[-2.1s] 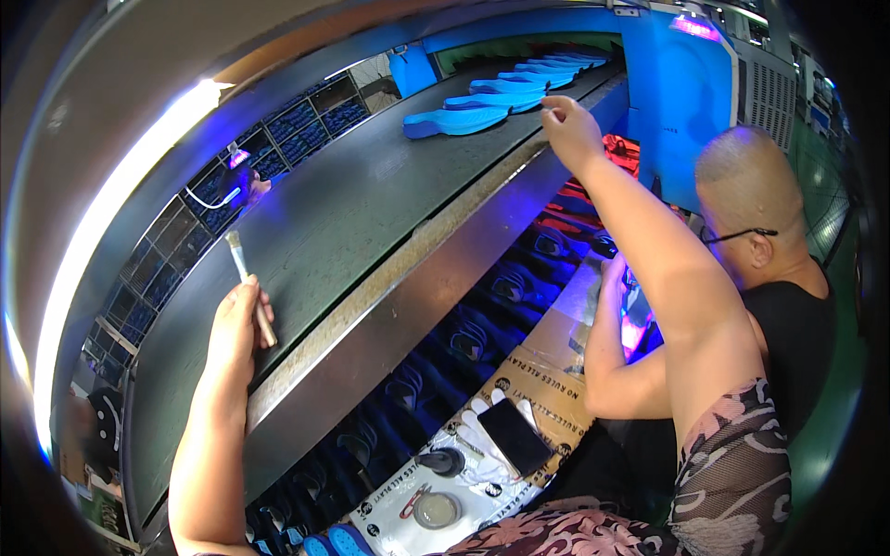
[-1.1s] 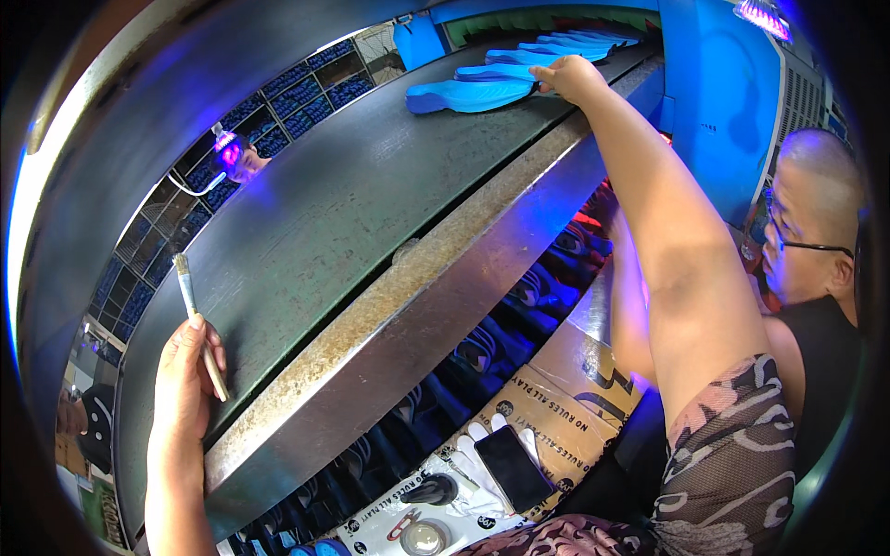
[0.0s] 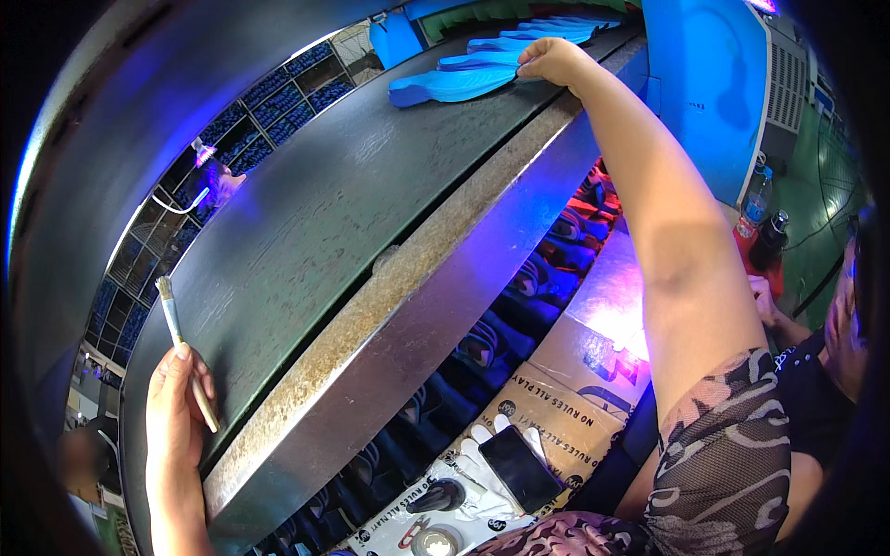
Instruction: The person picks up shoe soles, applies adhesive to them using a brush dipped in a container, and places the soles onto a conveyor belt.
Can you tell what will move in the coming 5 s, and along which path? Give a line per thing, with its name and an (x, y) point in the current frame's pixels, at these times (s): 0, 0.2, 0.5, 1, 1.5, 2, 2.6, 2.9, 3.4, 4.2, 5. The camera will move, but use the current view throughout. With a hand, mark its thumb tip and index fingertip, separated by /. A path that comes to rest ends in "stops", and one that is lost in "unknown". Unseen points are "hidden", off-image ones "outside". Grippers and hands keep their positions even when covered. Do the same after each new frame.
wooden-handled glue brush: (186, 353) (188, 352) (188, 355) (188, 356) (200, 325) (150, 345) outside outside (462, 545) (460, 541) outside
left hand: (181, 346)/(198, 371) (182, 346)/(199, 371) (185, 346)/(201, 371) (183, 345)/(202, 369) (200, 317)/(217, 339) (157, 331)/(178, 343) outside outside outside outside outside
right hand: (515, 70)/(517, 58) (512, 73)/(519, 68) (512, 74)/(522, 72) (546, 37)/(550, 52) (575, 379)/(550, 387) (802, 476)/(785, 495) outside outside (446, 541)/(452, 543) (445, 536)/(449, 533) outside

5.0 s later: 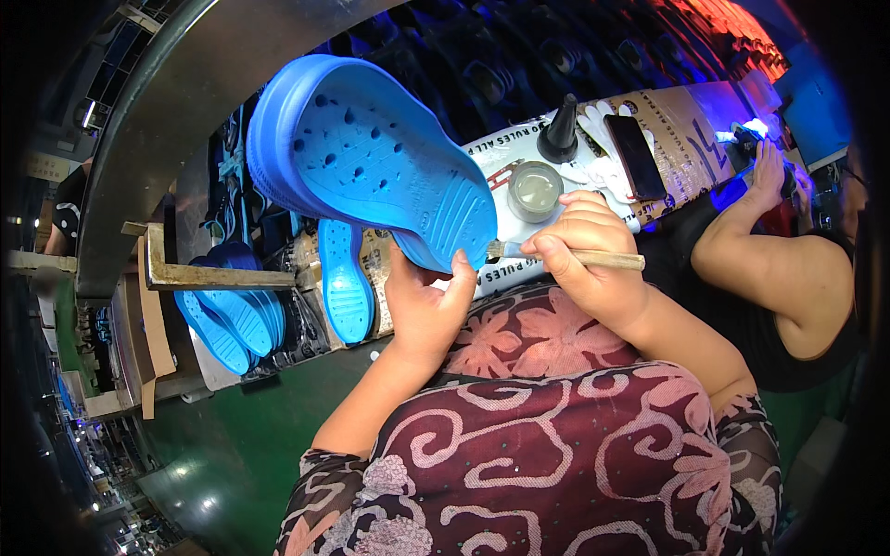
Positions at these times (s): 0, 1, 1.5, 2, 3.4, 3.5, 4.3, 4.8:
wooden-handled glue brush: (567, 256) (569, 255) (572, 251) (611, 234) (662, 225) (649, 220) (618, 213) (583, 255)
blue shoe sole: (345, 278) (345, 278) (345, 278) (345, 278) (345, 278) (345, 275) (378, 188) (403, 149)
left hand: (463, 255)/(426, 222) (460, 252)/(421, 223) (464, 252)/(423, 221) (448, 243)/(410, 209) (371, 221)/(351, 194) (332, 278)/(300, 254) (422, 257)/(393, 225) (462, 259)/(415, 220)
right hand: (540, 244)/(540, 253) (540, 246)/(544, 253) (540, 235)/(546, 249) (599, 203)/(588, 232) (661, 201)/(650, 221) (647, 199)/(637, 217) (623, 183)/(600, 206) (559, 235)/(558, 252)

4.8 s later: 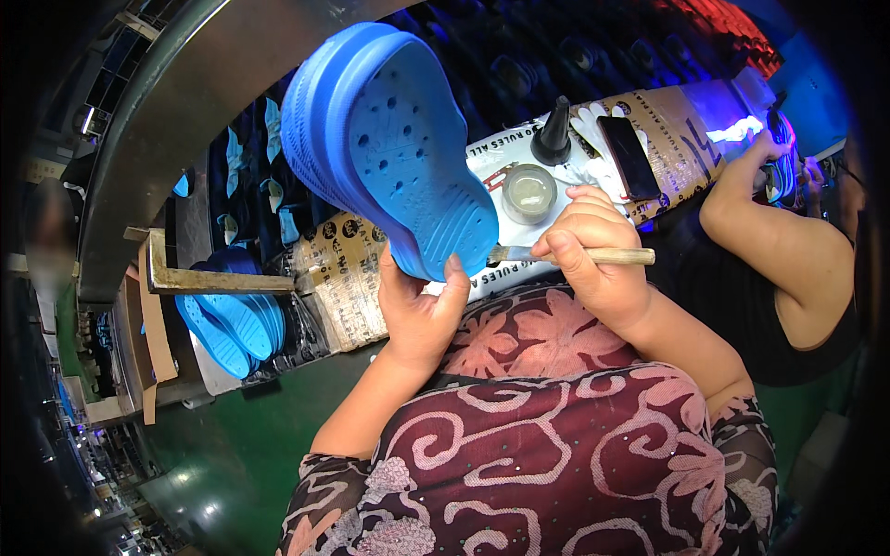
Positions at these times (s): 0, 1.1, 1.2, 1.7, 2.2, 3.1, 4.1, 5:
wooden-handled glue brush: (573, 254) (572, 262) (574, 259) (572, 257) (614, 241) (664, 235) (614, 225) (592, 193)
blue shoe sole: (395, 156) (397, 162) (396, 163) (384, 169) (303, 135) hidden hidden hidden
blue shoe sole: hidden hidden hidden hidden hidden hidden (251, 296) (350, 274)
blue shoe sole: hidden hidden hidden hidden hidden hidden (262, 290) (382, 256)
blue shoe sole: hidden hidden hidden hidden hidden hidden (277, 287) (404, 252)
left hand: (456, 262)/(409, 224) (461, 262)/(415, 232) (463, 261)/(416, 235) (459, 261)/(410, 231) (427, 240)/(377, 194) (639, 43)/(640, 45) (281, 331)/(278, 324) (384, 340)/(373, 315)
right hand: (548, 235)/(548, 252) (541, 257)/(552, 259) (539, 254)/(550, 257) (552, 238)/(554, 254) (597, 215)/(595, 236) (666, 213)/(656, 222) (618, 198)/(605, 217) (593, 173)/(581, 188)

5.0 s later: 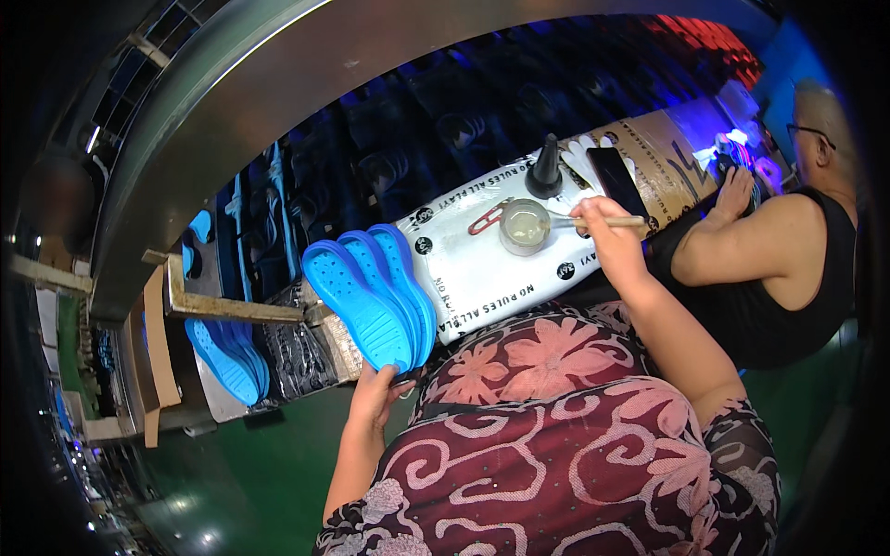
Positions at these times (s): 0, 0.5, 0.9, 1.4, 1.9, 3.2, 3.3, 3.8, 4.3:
wooden-handled glue brush: (584, 222) (557, 221) (574, 216) (550, 270) (541, 273) (538, 279) (531, 283) (581, 252) (669, 257)
blue shoe sole: (359, 306) (355, 316) (362, 289) (352, 214) (359, 226) (359, 238) (364, 240) (330, 237) (630, 124)
blue shoe sole: (389, 289) (382, 310) stops
left hand: (392, 368)/(380, 345) (357, 352)/(357, 336) (394, 336)/(379, 308) (427, 280)/(395, 250) (438, 290)/(423, 272) (444, 291)/(426, 271) (443, 291)/(437, 274) (428, 280)/(413, 258) (661, 174)/(627, 121)
right hand: (584, 204)/(574, 219) (546, 210)/(551, 220) (563, 202)/(559, 216) (534, 255)/(530, 266) (516, 265)/(520, 271) (518, 270)/(521, 282) (515, 272)/(515, 284) (577, 228)/(566, 254) (642, 234)/(627, 252)

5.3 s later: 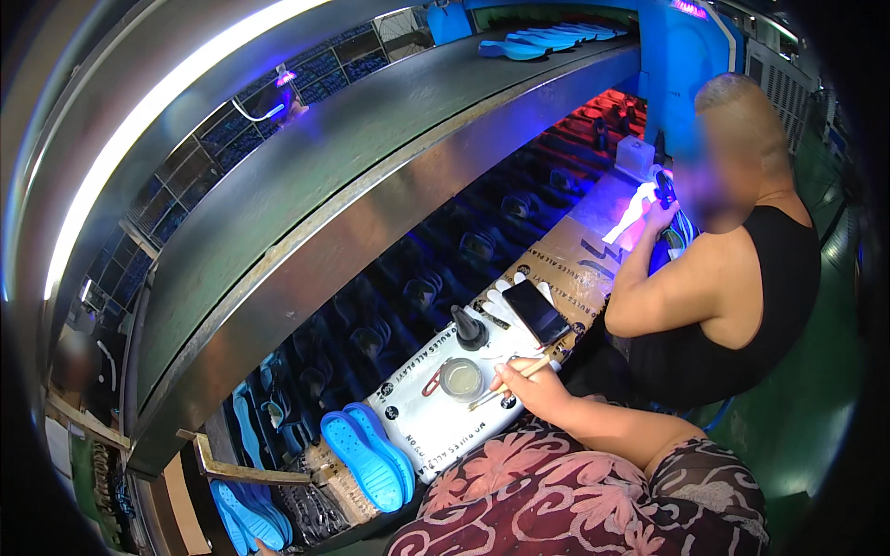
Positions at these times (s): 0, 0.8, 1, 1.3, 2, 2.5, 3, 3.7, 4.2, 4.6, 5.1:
wooden-handled glue brush: (509, 384) (507, 378) (505, 381) (513, 381) (490, 377) (465, 426) (458, 431) (461, 430) (456, 437) (455, 432) (495, 402)
blue shoe sole: (362, 460) (362, 460) (362, 460) (362, 460) (340, 467) (341, 407) (342, 403) (353, 399) (344, 403) (347, 410) (299, 431)
stack of blue shoe soles: (250, 514) (302, 550) (328, 545) (322, 492) (323, 477) stops
left hand: (254, 540)/(254, 549) outside outside (360, 529)/(352, 519) (377, 498)/(365, 482) (397, 455)/(372, 438) (401, 457)/(376, 442) (408, 456)/(386, 447) (406, 454)/(387, 448) (405, 455)/(387, 443) (380, 447)/(356, 422)
right hand: (501, 368)/(495, 385) (500, 358)/(501, 376) (498, 360)/(499, 378) (506, 361)/(508, 380) (484, 351)/(480, 378) (441, 423)/(456, 431) (434, 429)/(449, 435) (438, 433)/(452, 433) (438, 436)/(449, 437) (438, 431)/(449, 434) (476, 393)/(484, 404)

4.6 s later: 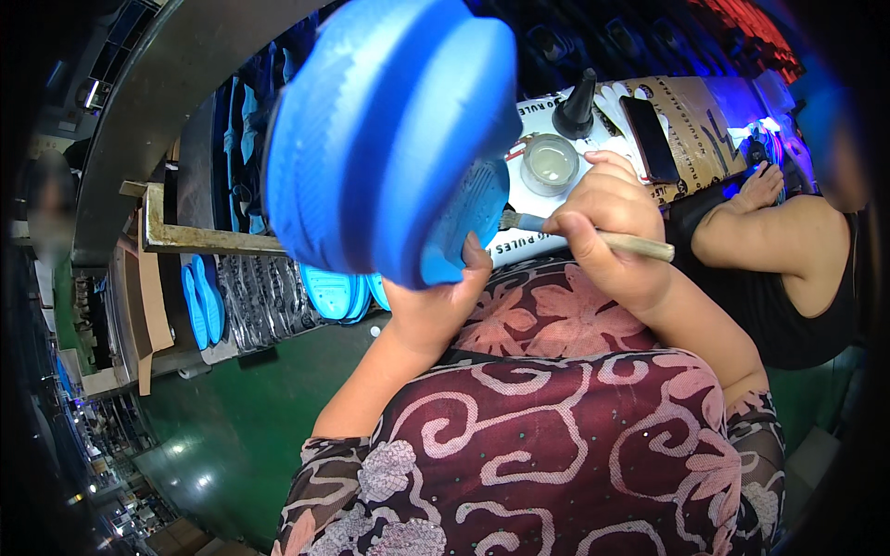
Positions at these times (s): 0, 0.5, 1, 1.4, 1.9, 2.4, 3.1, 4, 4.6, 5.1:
wooden-handled glue brush: (587, 235) (654, 218) (698, 227) (698, 227) (641, 209) (628, 212) (626, 237) (609, 241) (619, 237) (617, 228)
blue shoe sole: (395, 146) (307, 163) outside hidden hidden hidden hidden hidden hidden hidden
blue shoe sole: (378, 292) hidden hidden hidden (371, 226) (358, 245) (404, 139) (417, 181) (424, 259) (400, 139)
left hand: (473, 240)/(456, 211) (444, 215)/(419, 160) unknown
right hand: (563, 221)/(570, 233) (638, 190)/(632, 212) (697, 201)/(686, 217) (700, 206)/(685, 219) (636, 188)/(621, 208) (631, 185)/(610, 206) (607, 215)/(603, 232) (584, 226)/(586, 232) (592, 218)/(590, 231) (595, 209)/(595, 222)

